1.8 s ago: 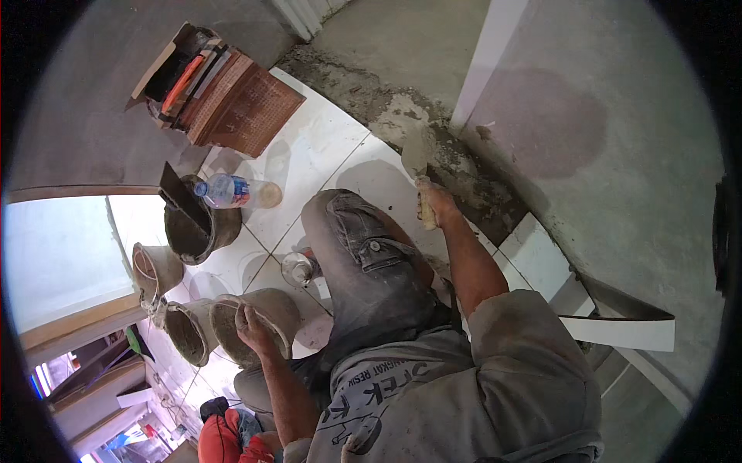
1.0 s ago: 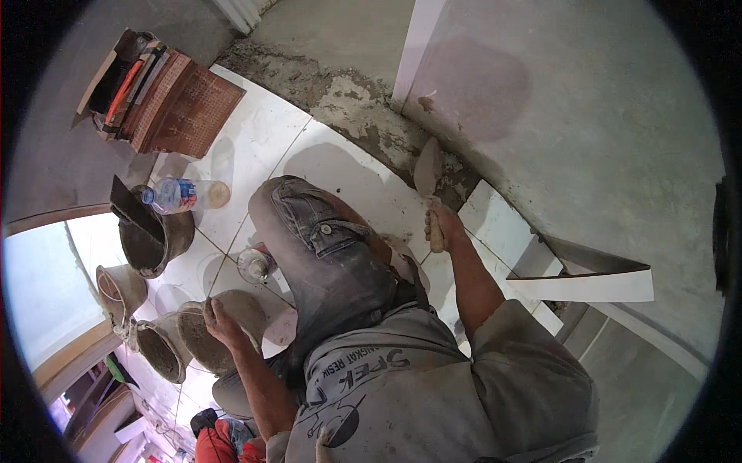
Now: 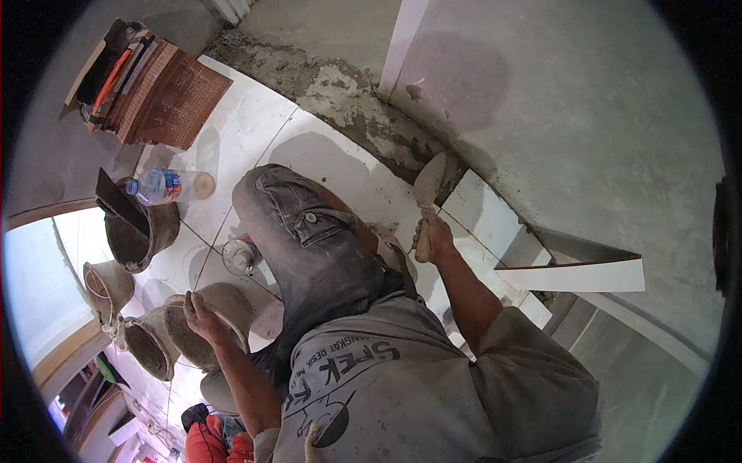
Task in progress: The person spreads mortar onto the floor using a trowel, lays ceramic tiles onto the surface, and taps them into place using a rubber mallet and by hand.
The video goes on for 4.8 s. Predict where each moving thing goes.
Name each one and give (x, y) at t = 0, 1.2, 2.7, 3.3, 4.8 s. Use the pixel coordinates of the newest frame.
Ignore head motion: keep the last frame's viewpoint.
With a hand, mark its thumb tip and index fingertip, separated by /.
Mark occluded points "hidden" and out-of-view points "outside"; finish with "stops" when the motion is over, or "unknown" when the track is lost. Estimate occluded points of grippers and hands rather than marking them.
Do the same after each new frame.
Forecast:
pointed trowel with wooden handle: (427, 200) (410, 191) (451, 192) (454, 185) (415, 124)
left hand: (193, 295)/(189, 291) (198, 297)/(196, 293) (197, 285)/(192, 281) (199, 287)/(194, 284) (190, 314)/(185, 310)
right hand: (425, 212)/(422, 222) (410, 210)/(412, 216) (449, 233)/(458, 221) (455, 225)/(462, 214) (426, 176)/(434, 160)

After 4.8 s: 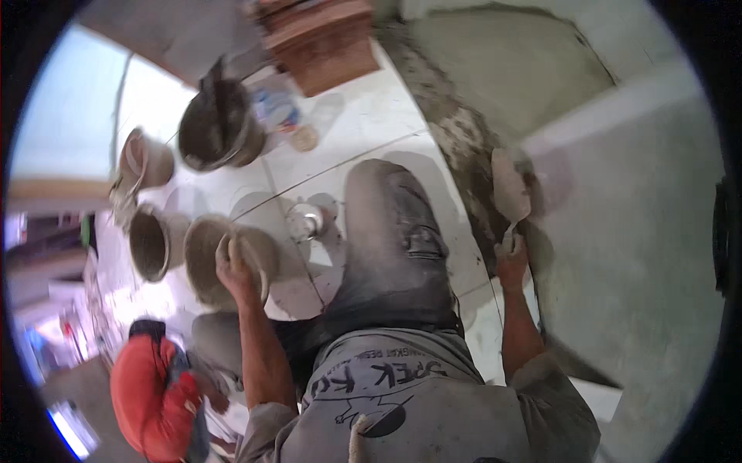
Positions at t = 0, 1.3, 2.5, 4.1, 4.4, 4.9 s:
pointed trowel with wooden handle: (511, 203) (255, 286) stops
left hand: (234, 243)/(229, 236) outside/(221, 453) outside/(473, 456) outside unknown
right hand: (499, 248)/(511, 239) (435, 19)/(446, 24) outside (186, 25)/(194, 29) outside (331, 27)/(340, 33)

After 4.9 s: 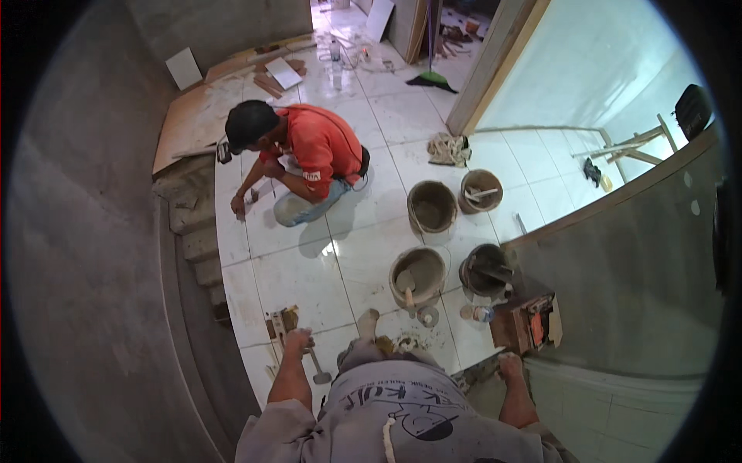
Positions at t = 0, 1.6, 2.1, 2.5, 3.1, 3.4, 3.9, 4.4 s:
left hand: (307, 328)/(308, 331) (278, 266)/(283, 271) (287, 281)/(296, 288) (278, 274)/(287, 278) (287, 287)/(289, 292) (281, 291)/(282, 292) (272, 277)/(278, 278) (273, 270)/(279, 273)
right hand: (499, 363)/(498, 363) (456, 214)/(456, 217) (408, 151)/(413, 155) (406, 155)/(410, 159) (397, 155)/(402, 157) (391, 157)/(398, 161) (387, 161)/(393, 163) (407, 161)/(414, 166)

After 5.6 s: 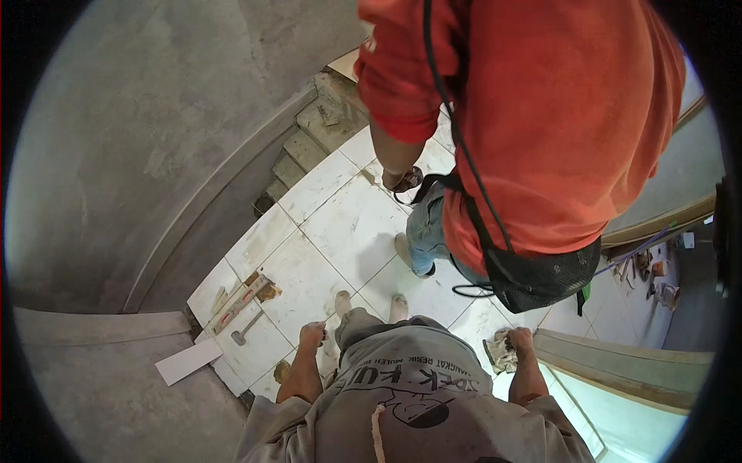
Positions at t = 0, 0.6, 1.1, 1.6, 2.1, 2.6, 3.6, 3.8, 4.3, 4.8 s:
left hand: (322, 323)/(325, 328) (305, 278)/(307, 281) (303, 280)/(305, 284) (306, 274)/(308, 278) (350, 244)/(342, 238) (428, 205)/(425, 196) (522, 215)/(514, 213) (529, 231)/(521, 227) (549, 266)/(546, 266) (520, 264)/(515, 260)
right hand: (508, 335)/(506, 340) (465, 369)/(465, 371) (449, 377)/(449, 380) (452, 372)/(449, 375) (493, 350)/(491, 351) (471, 381)/(467, 381) (469, 371)/(463, 368) (435, 364)/(432, 364) (392, 344)/(392, 348) (384, 396)/(383, 397)

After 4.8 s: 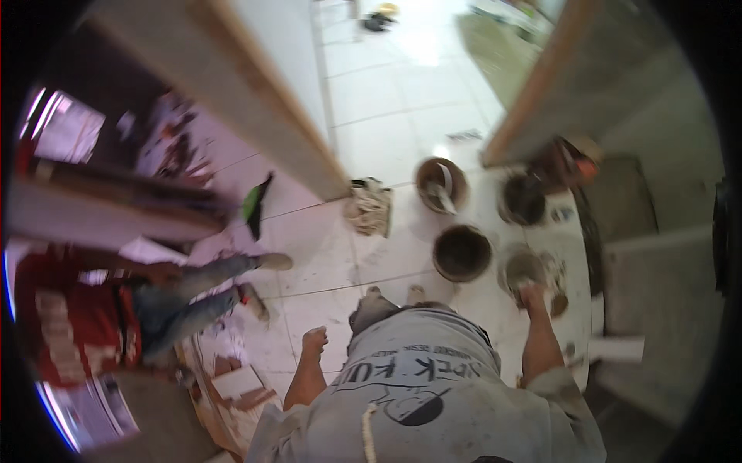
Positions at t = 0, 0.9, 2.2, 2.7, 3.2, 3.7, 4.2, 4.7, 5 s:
left hand: (325, 328)/(326, 330) (357, 257)/(356, 258) (486, 259)/(485, 257) (574, 267)/(576, 264) (512, 287)/(508, 284) (580, 344)/(577, 340) (566, 349)/(566, 343) (581, 333)/(581, 329) (567, 290)/(567, 289)
right hand: (520, 297)/(521, 294) (474, 387)/(469, 390) (419, 437)/(417, 440) outside (477, 455)/(476, 452) (406, 417)/(401, 414) (384, 338)/(376, 330) (424, 365)/(420, 361) (425, 394)/(422, 390)

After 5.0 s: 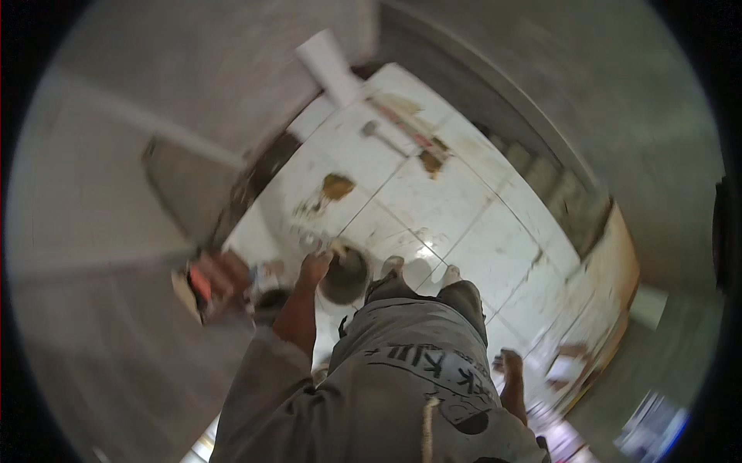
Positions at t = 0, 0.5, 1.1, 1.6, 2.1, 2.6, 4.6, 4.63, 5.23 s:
light grey mortar bucket: (343, 274) (343, 274) (343, 274) (343, 274) (343, 274) (343, 293) (311, 266) stops
left hand: (328, 262)/(326, 260) (338, 326)/(339, 327) (372, 317)/(371, 315) (377, 327)/(378, 328) (356, 318)/(347, 329) (322, 312)/(318, 322) (303, 183)/(308, 188) (304, 186)/(309, 191) (309, 182)/(316, 185)
right hand: (504, 350)/(501, 350) (540, 240)/(539, 239) (553, 239)/(551, 242) (513, 175)/(516, 176) (529, 170)/(529, 171) (513, 155)/(513, 157) (323, 61)/(321, 62) (324, 60)/(322, 60) (322, 54)/(319, 52)

